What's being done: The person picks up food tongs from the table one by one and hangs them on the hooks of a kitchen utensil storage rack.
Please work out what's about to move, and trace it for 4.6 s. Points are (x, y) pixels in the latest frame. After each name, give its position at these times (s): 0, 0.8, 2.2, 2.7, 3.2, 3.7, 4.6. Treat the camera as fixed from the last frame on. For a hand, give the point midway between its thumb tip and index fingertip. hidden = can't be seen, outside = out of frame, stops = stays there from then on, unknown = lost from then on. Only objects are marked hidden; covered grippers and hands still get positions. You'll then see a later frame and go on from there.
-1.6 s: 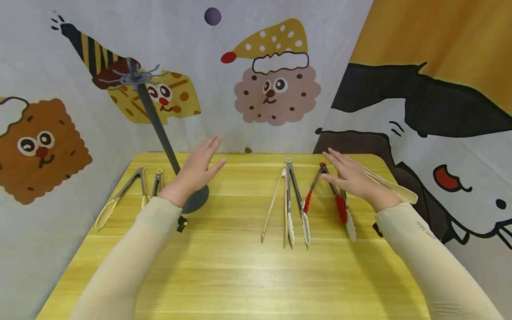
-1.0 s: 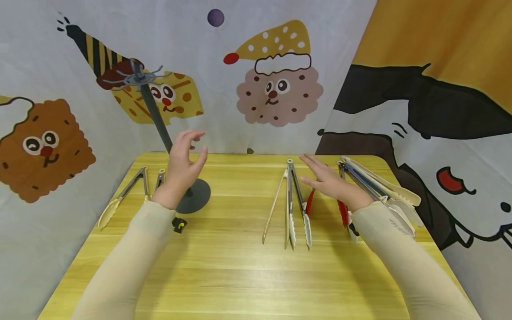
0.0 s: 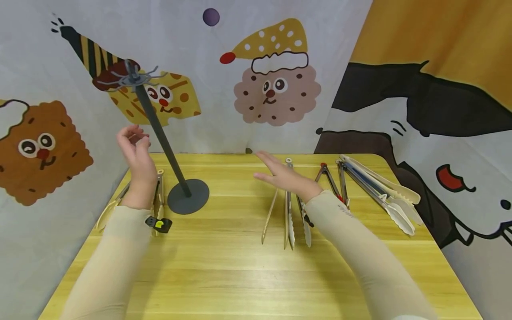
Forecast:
dark gray utensil rack with hooks: (164, 142) (164, 142) (164, 143) (165, 143) (173, 143) (180, 143) (192, 143)
left hand: (140, 132) (146, 119) (155, 122) (156, 123) (165, 124) (174, 125) (187, 126)
right hand: (255, 163) (211, 159) (166, 153) (167, 153) (174, 152) (182, 154) (193, 155)

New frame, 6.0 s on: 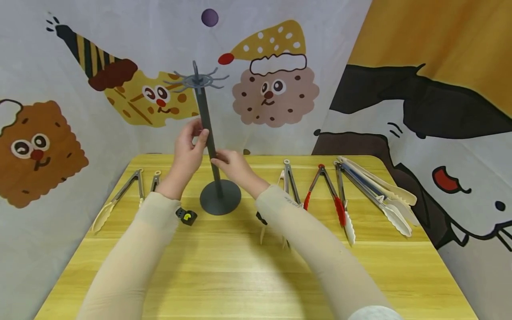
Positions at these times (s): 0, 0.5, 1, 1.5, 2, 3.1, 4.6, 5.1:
dark gray utensil rack with hooks: (210, 143) (218, 143) (223, 143) (229, 143) (235, 143) (244, 143) stops
left hand: (207, 126) (215, 125) (222, 125) (228, 125) (235, 125) (245, 125) (241, 128) (210, 144)
right hand: (210, 155) (218, 155) (222, 155) (229, 154) (235, 154) (243, 155) (246, 155) (257, 145)

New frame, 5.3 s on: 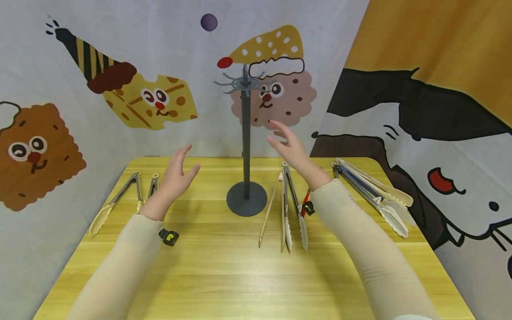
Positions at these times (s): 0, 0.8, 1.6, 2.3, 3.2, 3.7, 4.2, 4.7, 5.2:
cream and steel tongs with rest feet: (153, 187) (153, 187) (153, 187) (157, 198) (160, 199) (162, 199) (167, 199) (170, 194) (180, 184)
left hand: (195, 154) (165, 183) (159, 198) (155, 211) unknown
right hand: (270, 129) (274, 61) (246, 67) (247, 70) (250, 74) (249, 74) stops

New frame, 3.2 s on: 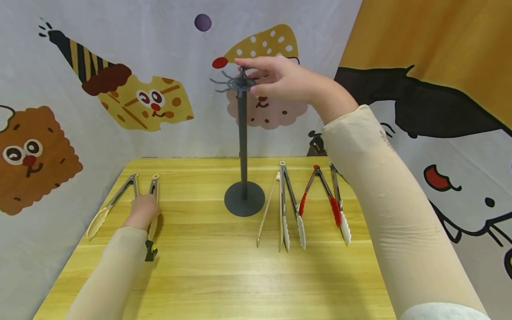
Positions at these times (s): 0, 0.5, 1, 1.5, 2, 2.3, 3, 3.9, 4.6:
cream and steel tongs with rest feet: (152, 201) (153, 201) (159, 201) (161, 196) (170, 187) (174, 179) (180, 161) (186, 144) (195, 139)

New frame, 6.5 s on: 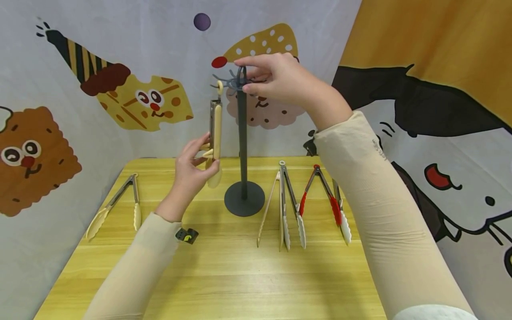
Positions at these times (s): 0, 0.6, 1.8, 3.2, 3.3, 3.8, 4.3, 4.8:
cream and steel tongs with rest feet: (215, 137) (218, 138) (223, 134) (229, 132) stops
left hand: (215, 147) (218, 147) (223, 145) (205, 166) (202, 167) (180, 171) (159, 174) (141, 183)

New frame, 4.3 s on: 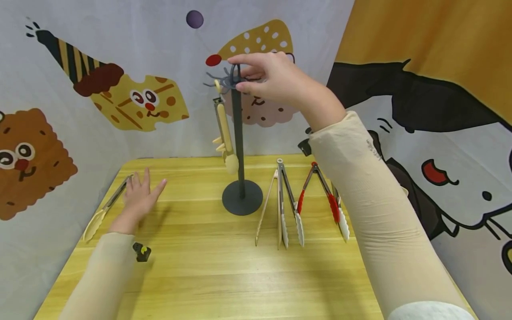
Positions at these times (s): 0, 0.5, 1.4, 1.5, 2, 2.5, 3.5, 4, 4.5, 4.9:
cream and steel tongs with slotted tips: (118, 202) (118, 202) (118, 202) (118, 202) (121, 203) (121, 205) (126, 205) (126, 198) (138, 181) (147, 170)
left hand: (155, 175) (137, 184) (126, 201) (124, 203) (122, 210) (126, 216) (125, 210) (123, 202) (136, 186) (146, 177)

